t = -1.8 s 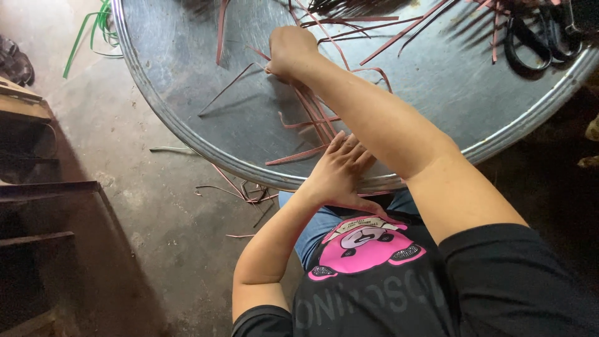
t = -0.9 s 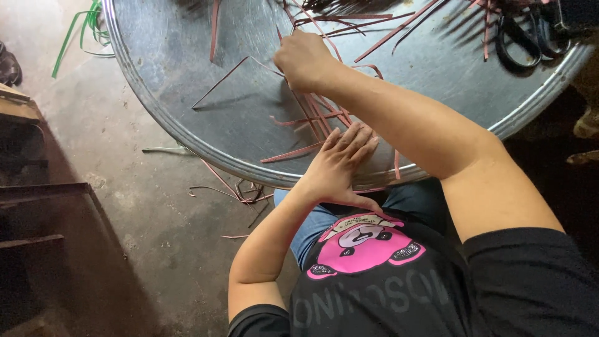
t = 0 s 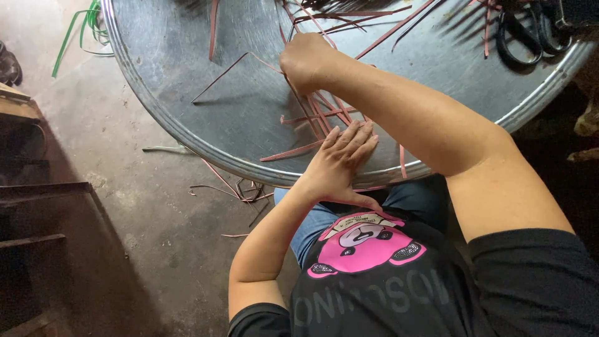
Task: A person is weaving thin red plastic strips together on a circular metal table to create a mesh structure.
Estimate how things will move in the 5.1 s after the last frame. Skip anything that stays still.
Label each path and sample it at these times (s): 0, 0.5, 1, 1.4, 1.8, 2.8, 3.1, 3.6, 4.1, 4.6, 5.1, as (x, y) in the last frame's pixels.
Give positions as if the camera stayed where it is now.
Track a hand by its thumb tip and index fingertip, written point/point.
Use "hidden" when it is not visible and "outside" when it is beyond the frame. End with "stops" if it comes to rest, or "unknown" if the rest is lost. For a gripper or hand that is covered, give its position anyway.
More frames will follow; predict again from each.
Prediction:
bent red plastic strip: (372, 66) (373, 67) (297, 119) (296, 127) (370, 61) (344, 67) (331, 78) (289, 104) (291, 101) (289, 100) (369, 69)
right hand: (309, 79)/(307, 81) (305, 80)/(307, 85) (313, 94)/(306, 102) (312, 100)/(313, 106) (312, 92)/(313, 102) (283, 125)/(282, 124) (260, 128)/(264, 126) (282, 63)/(284, 61) (309, 77)/(301, 79) (312, 99)/(304, 90) (306, 124)/(302, 94)

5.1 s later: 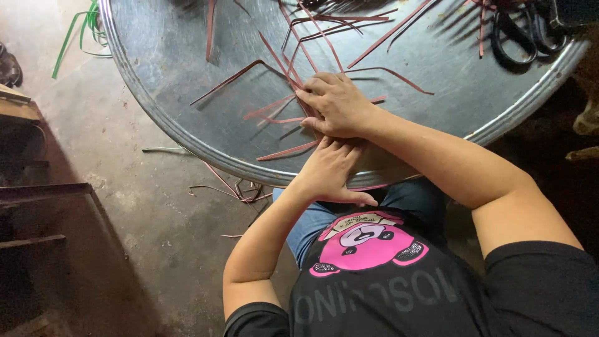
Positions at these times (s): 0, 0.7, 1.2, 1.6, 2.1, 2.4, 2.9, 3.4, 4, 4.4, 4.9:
woven mesh of red plastic strips: (316, 116) (315, 115) (312, 113) (310, 113) (309, 116) (307, 118) (315, 117) (328, 115) (337, 111) stops
bent red plastic strip: (365, 69) (367, 70) (361, 75) (365, 76) (370, 75) (371, 79) (370, 75) (337, 87) (354, 86) (360, 89) (360, 90)
left hand: (375, 203)/(369, 142) (335, 152)/(342, 137) (305, 118)/(291, 98) (290, 101)/(293, 100) (280, 117)/(283, 115) (281, 107)/(278, 96) (323, 112)/(313, 83) (326, 117)/(318, 87) (328, 116)/(324, 90) (329, 115)/(327, 92) (329, 117)/(329, 94)
right hand: (302, 124)/(299, 94) (304, 126)/(299, 98) (308, 121)/(303, 84) (306, 125)/(305, 86) (302, 128)/(307, 86) (301, 128)/(308, 86) (317, 122)/(309, 89) (345, 82)/(339, 70) (374, 131)/(375, 123) (368, 129)/(366, 124) (387, 134)/(385, 121)

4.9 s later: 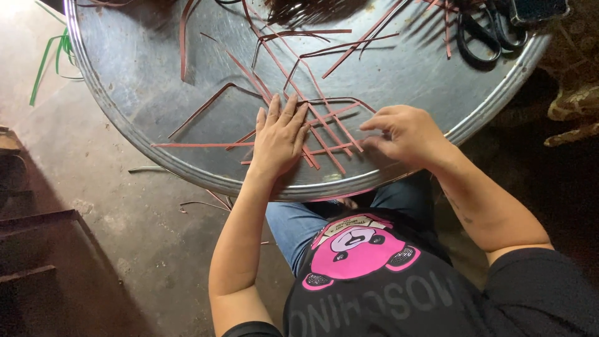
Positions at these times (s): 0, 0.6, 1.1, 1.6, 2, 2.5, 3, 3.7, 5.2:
woven mesh of red plastic strips: (320, 121) (321, 121) (316, 124) (316, 125) (318, 124) (317, 126) (313, 152) (310, 157) (310, 156)
bent red plastic strip: (337, 99) (337, 100) (333, 98) (332, 94) (327, 92) (323, 103) (243, 150) (240, 153) (316, 98)
left hand: (309, 128)/(307, 105) (315, 133)/(310, 107) (316, 134)/(315, 104) (317, 134)/(318, 106) (317, 135)/(318, 107) (317, 135)/(317, 107) (319, 128)/(310, 145) (314, 129)/(308, 135) (308, 138)/(308, 132)
right hand: (366, 141)/(363, 129) (363, 111)/(364, 99) (362, 95)/(360, 93) (369, 78)/(362, 78) (345, 78)/(342, 83) (332, 84)/(327, 77) (251, 108)/(258, 122) (251, 123)/(257, 128) (237, 121)/(243, 127)

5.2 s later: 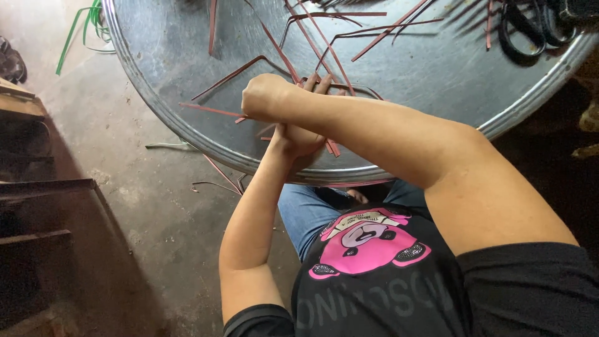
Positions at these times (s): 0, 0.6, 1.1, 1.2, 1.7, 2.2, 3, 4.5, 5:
woven mesh of red plastic strips: (330, 144) (352, 109) (333, 145) (332, 144) (334, 143) (333, 144) (342, 114) (351, 113) (350, 113)
bent red plastic strip: (342, 86) (346, 89) (343, 91) (237, 104) (237, 108) (264, 126) (279, 106) stops
left hand: (331, 125)/(331, 120) (297, 166)/(299, 158) (343, 130)/(344, 123) (340, 132)/(341, 125) (338, 122)/(334, 113) (338, 120)/(337, 113) (340, 122)/(340, 89) (345, 130)/(352, 101) (349, 137)/(353, 100)
right hand: (260, 103)/(266, 109) (256, 105)/(260, 111) (268, 106)/(267, 109) (273, 106)/(269, 106) (267, 112)/(259, 112) (237, 129)/(232, 127) (358, 116)/(355, 106) (391, 145)/(390, 143) (383, 117)/(382, 114)

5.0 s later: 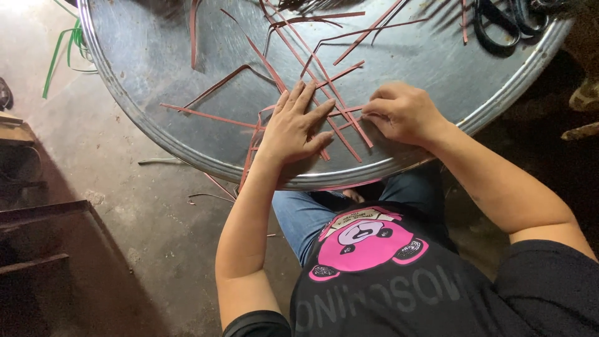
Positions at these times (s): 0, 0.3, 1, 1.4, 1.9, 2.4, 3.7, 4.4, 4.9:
woven mesh of red plastic strips: (334, 114) (334, 115) (323, 113) (319, 113) (311, 115) (307, 116) (305, 116) (319, 115) (320, 106)
bent red plastic strip: (263, 111) (263, 110) (262, 108) (261, 110) (252, 130) (231, 174) hidden (303, 116) (271, 129)
left hand: (334, 138)/(335, 101) (331, 131)/(334, 101) (329, 128)/(317, 94) (327, 130)/(316, 88) (315, 132)/(304, 95) (302, 130)/(300, 106) (296, 121)/(292, 110) (301, 126)/(301, 102) (355, 108)/(353, 92)
right hand: (367, 115)/(366, 112) (354, 112)/(353, 109) (330, 112)/(323, 98) (330, 122)/(313, 95) (321, 118)/(315, 108) (319, 118)/(313, 106) (318, 113)/(319, 108) (403, 48)/(404, 45) (461, 1)/(469, 2)

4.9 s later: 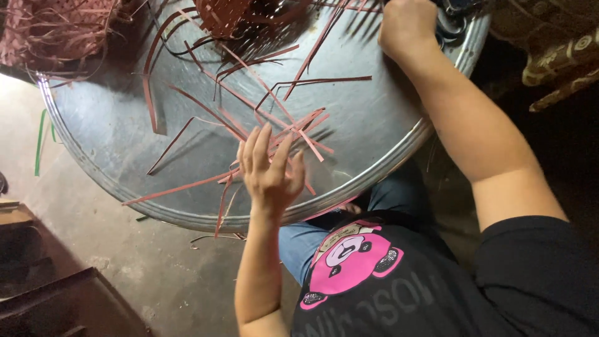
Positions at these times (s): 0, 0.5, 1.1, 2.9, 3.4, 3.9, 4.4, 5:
woven mesh of red plastic strips: (285, 139) (285, 139) (285, 139) (285, 139) (279, 142) (279, 145) (270, 156) (272, 153)
bent red plastic strip: (230, 178) (230, 178) (230, 178) (230, 178) (228, 177) (230, 178) (213, 209) (215, 204)
long red plastic strip: hidden (357, 46) (334, 43) (367, 67) (371, 94) (358, 90) stops
left hand: (296, 149)/(290, 136) (266, 145)/(266, 139) (247, 146)/(248, 141) unknown
right hand: (383, 20)/(391, 20) (391, 24)/(396, 25) (363, 42)/(366, 47) (281, 51)/(277, 46) (287, 100)/(289, 99) (287, 107)/(291, 95) (281, 167)/(271, 151) (276, 178)/(254, 154)

